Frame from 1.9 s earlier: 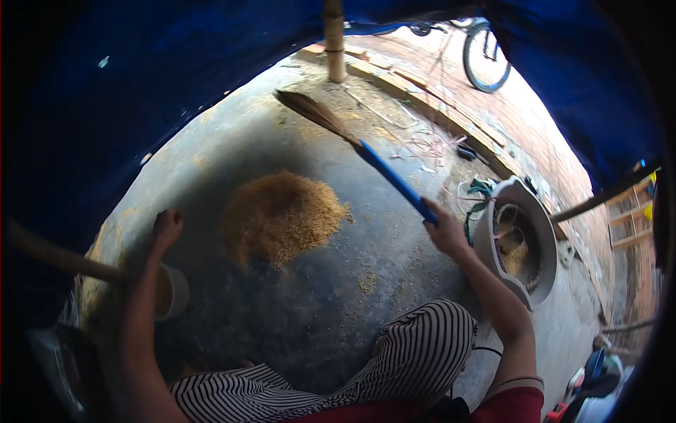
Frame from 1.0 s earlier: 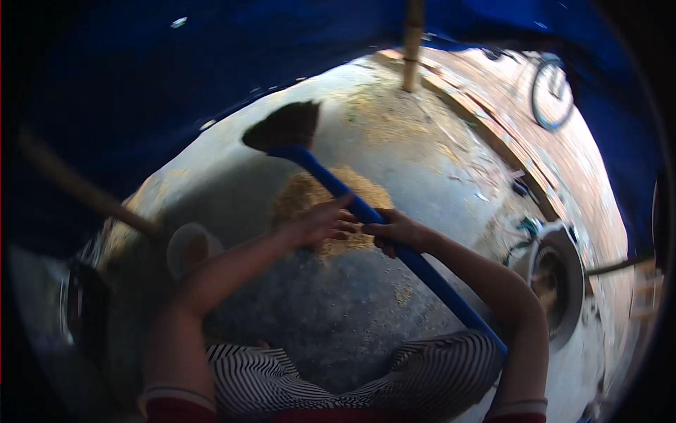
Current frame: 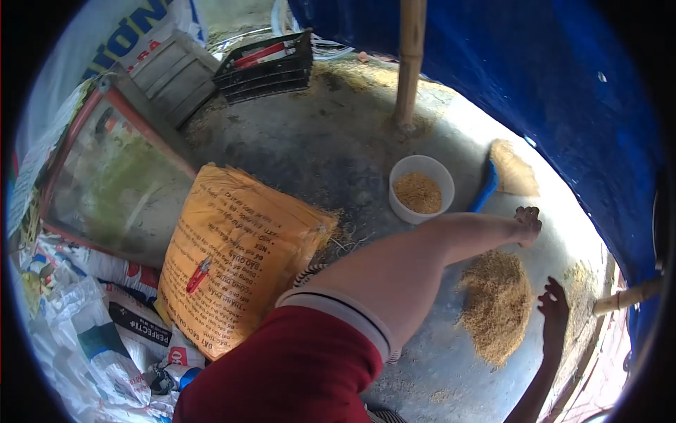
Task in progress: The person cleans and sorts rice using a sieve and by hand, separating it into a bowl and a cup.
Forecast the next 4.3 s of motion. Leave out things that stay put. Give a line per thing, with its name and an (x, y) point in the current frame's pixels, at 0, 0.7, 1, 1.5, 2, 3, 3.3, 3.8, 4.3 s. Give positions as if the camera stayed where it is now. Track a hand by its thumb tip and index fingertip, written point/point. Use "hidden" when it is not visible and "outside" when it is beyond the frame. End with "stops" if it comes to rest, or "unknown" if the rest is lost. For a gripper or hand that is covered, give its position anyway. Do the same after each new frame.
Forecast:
white plastic bowl: (420, 189) (420, 189) (421, 187) (510, 226) (497, 260) (514, 282) (519, 289) (564, 315) (500, 361)
left hand: (524, 238)/(531, 223) (481, 215)/(489, 195) (422, 221)/(426, 202) (495, 249)/(498, 245) (480, 268)/(484, 269) (532, 248)/(534, 252) (526, 282)/(529, 295) (575, 314)/(579, 308) (502, 367)/(503, 373)
right hand: (547, 295)/(550, 277) (601, 331)/(606, 319) (582, 344)/(587, 333) (572, 349)/(577, 340) (558, 369)/(556, 365) (554, 364)/(554, 360) (549, 364)/(552, 360) (538, 387)/(543, 381) (476, 413)/(511, 394)

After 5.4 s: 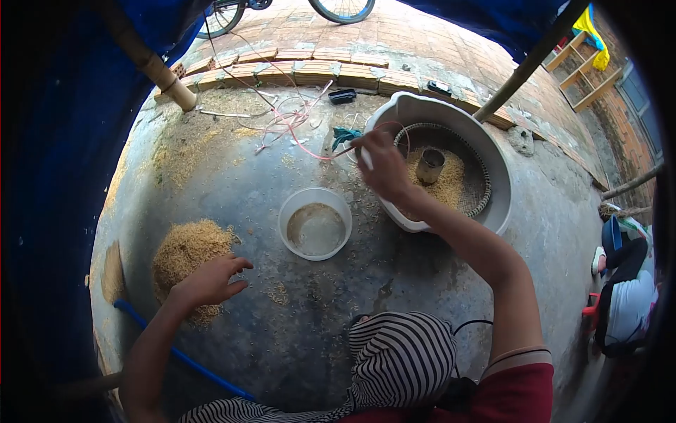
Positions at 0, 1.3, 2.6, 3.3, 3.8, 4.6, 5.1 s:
large grey plastic basin: (437, 166) (437, 166) (436, 166) (423, 178) (402, 184) (398, 182) (389, 180)
small metal cup: (430, 165) (430, 165) (430, 165) (414, 175) (390, 187) (429, 183) (329, 140)
pink plastic string: (320, 158) (314, 157) (250, 154) stops
left hand: (246, 285)/(250, 266) (373, 157)/(372, 135) (375, 169)/(355, 171) (364, 193)/(361, 191) (331, 194)/(328, 193) (315, 183)/(306, 182) (331, 162)/(333, 111)
right hand: (359, 156)/(356, 144) (390, 190)/(385, 183) (369, 198)/(375, 179) (408, 164)/(420, 154) (392, 182)/(395, 180) (428, 188)/(445, 164) (347, 124)/(337, 142)

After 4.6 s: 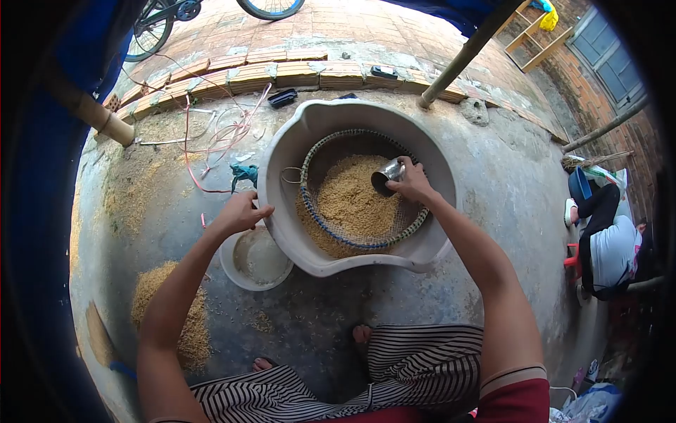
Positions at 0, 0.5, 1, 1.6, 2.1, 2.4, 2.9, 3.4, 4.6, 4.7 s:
white plastic bowl: (257, 256) (257, 256) (257, 256) (239, 259) (235, 241) stops
large grey plastic basin: (358, 187) (349, 190) (349, 190) (362, 182) (372, 192) stops
round woven sieve: (364, 189) (364, 189) (364, 189) (364, 189) (364, 189) (372, 189) (372, 190) (356, 178) (353, 171) (358, 176)
small metal cup: (389, 177) (273, 165) (188, 234) (191, 243) stops
left hand: (270, 210)/(261, 209) (284, 195)/(275, 134) (199, 248)/(178, 223) (226, 234)/(230, 220) (218, 191)/(205, 166) (334, 199)/(309, 174) (325, 207)/(298, 185) (296, 166)/(285, 131) (298, 165)/(294, 128) (302, 169)/(301, 132)
right hand: (390, 185)/(404, 156) (294, 146)/(285, 165) (313, 270)/(321, 243) (356, 279)/(348, 272) (355, 211)/(352, 196) (418, 187)/(428, 169) (428, 182)/(435, 174) (411, 192)/(413, 196) (408, 181)/(407, 185) (408, 183)/(409, 185)

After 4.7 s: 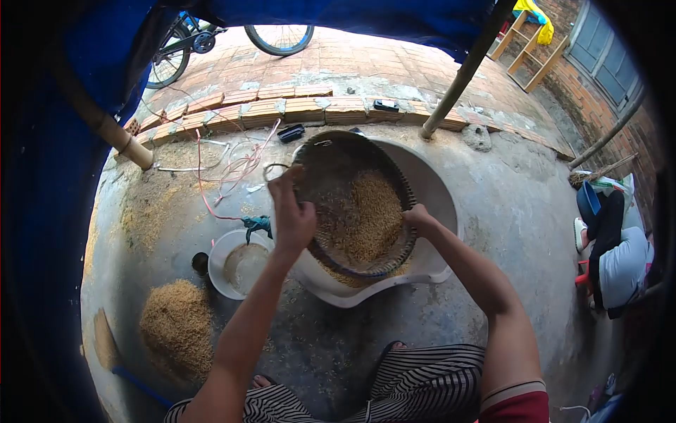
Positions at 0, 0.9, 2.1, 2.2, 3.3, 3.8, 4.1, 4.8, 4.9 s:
round woven sieve: (354, 205) (349, 190) (338, 205) (324, 194) (326, 199) (344, 198) (339, 192) (324, 194) (333, 190)
left hand: (297, 198)/(294, 165) (292, 189)/(289, 156) (284, 198)/(288, 163) (272, 183)/(270, 149) (268, 189)/(268, 158) (299, 202)/(302, 172) (284, 195)/(286, 166) (274, 194)/(274, 164) (287, 195)/(287, 164)
right hand: (405, 212)/(406, 213) (397, 191)/(395, 191) (388, 203)/(387, 209) (386, 198)/(384, 202) (388, 196)/(380, 202) (391, 194)/(386, 197) stops

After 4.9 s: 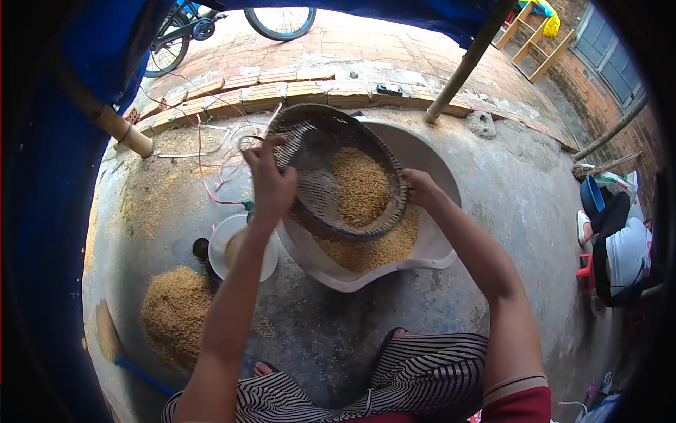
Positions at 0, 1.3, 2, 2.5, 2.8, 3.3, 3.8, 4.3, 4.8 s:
round woven sieve: (336, 172) (349, 182) (327, 159) (362, 166) (348, 178) (342, 178) (356, 177) (336, 181) (329, 167)
left hand: (288, 176)/(289, 145) (305, 188)/(307, 151) (254, 161)/(248, 134) (291, 185)/(281, 160) (288, 172)/(282, 136) (285, 181)/(275, 158) (303, 190)/(278, 160) (284, 178)/(264, 150) (281, 173)/(261, 147)
right hand: (398, 176)/(393, 179) (394, 184)/(391, 189) (398, 158)/(399, 162) (433, 138)/(431, 137) (404, 186)/(401, 190) (404, 180)/(401, 184) (404, 179)/(402, 183) (401, 182)/(398, 186) (398, 174)/(393, 179)

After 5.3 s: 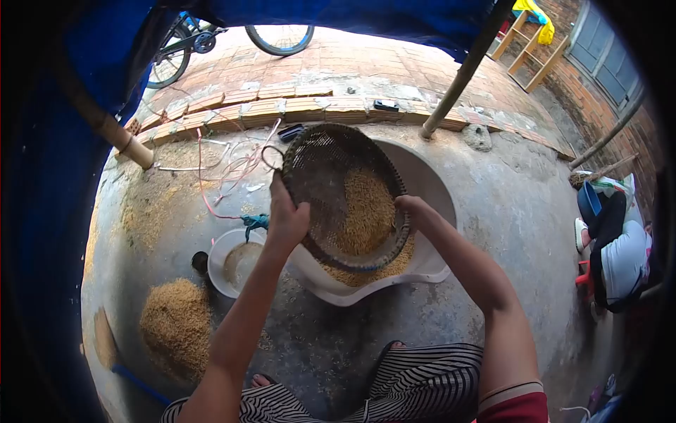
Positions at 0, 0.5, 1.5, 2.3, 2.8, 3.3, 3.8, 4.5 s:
round woven sieve: (345, 198) (326, 191) (347, 197) (348, 195) (329, 190) (335, 182) (349, 195) (335, 184)
left hand: (297, 200)/(275, 169) (274, 188)/(260, 156) (291, 192)/(274, 160) (302, 202)/(282, 165) (279, 189)/(262, 161) (284, 185)/(265, 160) (305, 201)/(279, 168) (289, 188)/(267, 162)
right hand: (391, 196)/(389, 202) (391, 198)/(388, 203) (395, 201)/(391, 203) (393, 198)/(390, 201) (394, 197)/(390, 200) (401, 182)/(395, 186) (392, 196)/(390, 200) (396, 189)/(393, 193)

